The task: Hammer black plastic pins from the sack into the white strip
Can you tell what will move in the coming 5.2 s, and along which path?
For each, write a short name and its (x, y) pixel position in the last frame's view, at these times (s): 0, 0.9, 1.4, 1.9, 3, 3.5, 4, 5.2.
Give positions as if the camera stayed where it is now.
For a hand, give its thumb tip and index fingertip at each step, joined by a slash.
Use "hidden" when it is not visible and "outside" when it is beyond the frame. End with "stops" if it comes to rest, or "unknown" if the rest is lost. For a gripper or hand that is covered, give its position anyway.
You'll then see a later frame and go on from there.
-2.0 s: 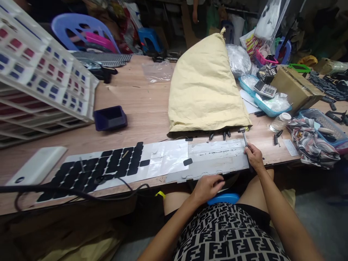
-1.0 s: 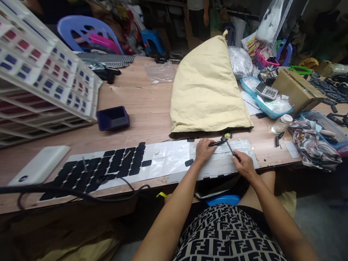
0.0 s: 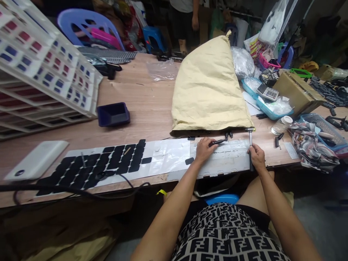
small mallet with yellow tip: (251, 141) (248, 141) (248, 142) (232, 146) (248, 141) (247, 143) (249, 141) (232, 152)
black plastic pin: (227, 136) (227, 136) (219, 141) (220, 142) (227, 167) hidden hidden hidden
black plastic pin: (231, 134) (231, 134) (231, 134) (231, 134) (231, 134) (231, 134) (237, 135) (222, 144)
left hand: (216, 146)/(216, 143) (229, 146)/(226, 146) (218, 144)/(218, 141) (219, 144)/(219, 141) (222, 168)/(224, 166) (210, 189)/(211, 187) (232, 137)/(236, 135) (223, 146)/(223, 143)
right hand: (250, 147)/(247, 150) (248, 148)/(246, 146) (248, 148)/(246, 146) (235, 155)/(233, 149) (248, 148)/(246, 146) (247, 148)/(245, 146) (248, 148)/(246, 145) (236, 160)/(233, 153)

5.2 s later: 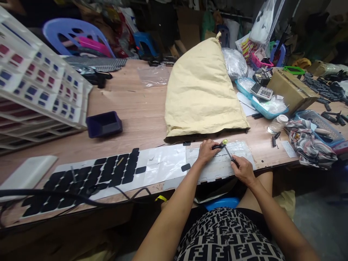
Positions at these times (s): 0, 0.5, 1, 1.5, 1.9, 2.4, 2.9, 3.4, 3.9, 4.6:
small mallet with yellow tip: (229, 154) (231, 149) (244, 144) (243, 144) (243, 144) (242, 144) (241, 146) (231, 154) (240, 145) (246, 143)
black plastic pin: (217, 146) (218, 146) (223, 163) hidden hidden hidden hidden hidden hidden hidden
black plastic pin: hidden hidden hidden hidden (205, 137) (206, 145) (219, 149) (219, 148) (220, 148) (213, 192)
left hand: (220, 149)/(220, 145) (220, 149)/(220, 145) (222, 166)/(224, 162) (214, 197)/(215, 190) (209, 137)/(206, 136) (207, 147)/(206, 145) (219, 150)/(220, 147) (220, 150)/(220, 147) (220, 150)/(220, 147) (214, 194)/(215, 189)
right hand: (233, 162)/(231, 155) (234, 158)/(232, 152) (244, 151)/(242, 148) (243, 151)/(241, 148) (243, 151)/(241, 148) (243, 152)/(241, 148) (242, 154)/(240, 150) (235, 163)/(232, 157) (241, 155)/(239, 150) (246, 151)/(244, 147)

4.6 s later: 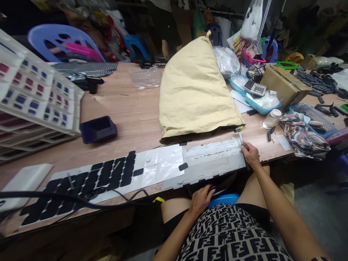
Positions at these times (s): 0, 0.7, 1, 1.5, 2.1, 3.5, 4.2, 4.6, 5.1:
small mallet with yellow tip: (241, 139) (242, 140) (242, 139) (234, 144) (224, 148) (239, 138) (239, 139) (239, 139) (235, 144)
black plastic pin: hidden hidden (218, 134) (217, 144) (214, 143) hidden hidden hidden hidden
left hand: (213, 190)/(214, 186) (219, 132)/(217, 131) (218, 137)/(217, 135) (217, 145)/(217, 143) (217, 145)/(217, 142) (204, 146)/(206, 147) (194, 138)/(193, 138) (219, 147)/(219, 144) (222, 146)/(221, 144)
right hand: (242, 146)/(240, 143) (242, 147)/(240, 143) (242, 147)/(240, 143) (237, 152)/(235, 146) (228, 156)/(225, 151) (240, 145)/(238, 142) (240, 145)/(238, 142) (240, 146)/(238, 142) (238, 152)/(236, 147)

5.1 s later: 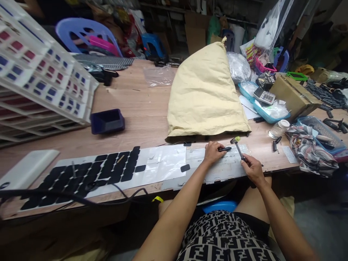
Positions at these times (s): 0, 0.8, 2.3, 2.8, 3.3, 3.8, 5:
small mallet with yellow tip: (240, 152) (247, 147) (247, 147) (246, 149) (231, 156) (231, 155) (246, 146)
black plastic pin: hidden hidden (212, 151) (222, 151) (221, 149) (221, 149) (214, 197)
left hand: (225, 152)/(225, 149) (226, 151)/(225, 149) (209, 155)/(209, 153) (221, 152)/(220, 151) (221, 151)/(220, 149) (222, 151)/(220, 149) (212, 199)/(214, 195)
right hand: (242, 161)/(240, 155) (247, 155)/(245, 152) (247, 156)/(246, 151) (246, 157)/(246, 152) (235, 165)/(233, 159) (234, 164)/(233, 158) (246, 153)/(245, 149)

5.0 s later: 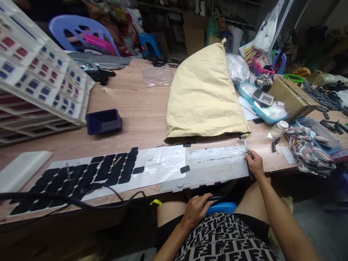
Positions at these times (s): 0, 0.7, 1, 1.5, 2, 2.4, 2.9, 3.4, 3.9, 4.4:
small mallet with yellow tip: (246, 146) (246, 146) (246, 147) (247, 148) (234, 158) (230, 159) (243, 150) stops
black plastic pin: hidden hidden hidden (222, 153) (221, 152) (219, 152) (222, 153) (219, 197) hidden hidden
left hand: (212, 200)/(214, 196) (219, 146)/(220, 144) (219, 134)/(217, 133) (221, 155)/(221, 152) (222, 154)/(222, 151) (222, 154)/(222, 152) (221, 154)/(221, 151) (218, 199)/(221, 195) (226, 178)/(223, 182) (209, 130)/(208, 129)
right hand: (246, 154)/(245, 149) (246, 154)/(245, 150) (246, 154)/(245, 150) (246, 155)/(244, 151) (238, 167)/(236, 161) (234, 169)/(232, 162) (244, 158)/(242, 154) stops

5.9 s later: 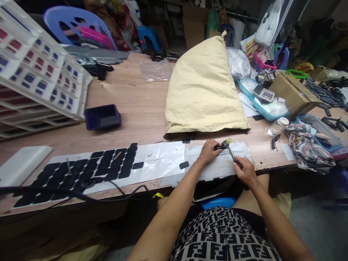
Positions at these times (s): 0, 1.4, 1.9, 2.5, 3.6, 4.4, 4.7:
small mallet with yellow tip: (232, 154) (244, 145) (244, 145) (245, 144) (232, 154) (246, 144) (245, 144)
black plastic pin: hidden hidden hidden (219, 148) (221, 147) (229, 188) hidden
left hand: (221, 149)/(221, 147) (213, 193)/(219, 186) (197, 132)/(196, 131) (216, 150)/(215, 150) (222, 148)/(222, 146) (225, 186)/(227, 181) (208, 188)/(211, 184)
right hand: (235, 163)/(232, 156) (244, 152)/(243, 148) (244, 152)/(243, 148) (244, 152)/(243, 149) (235, 163)/(233, 156) (245, 151)/(244, 147) (245, 152)/(244, 147)

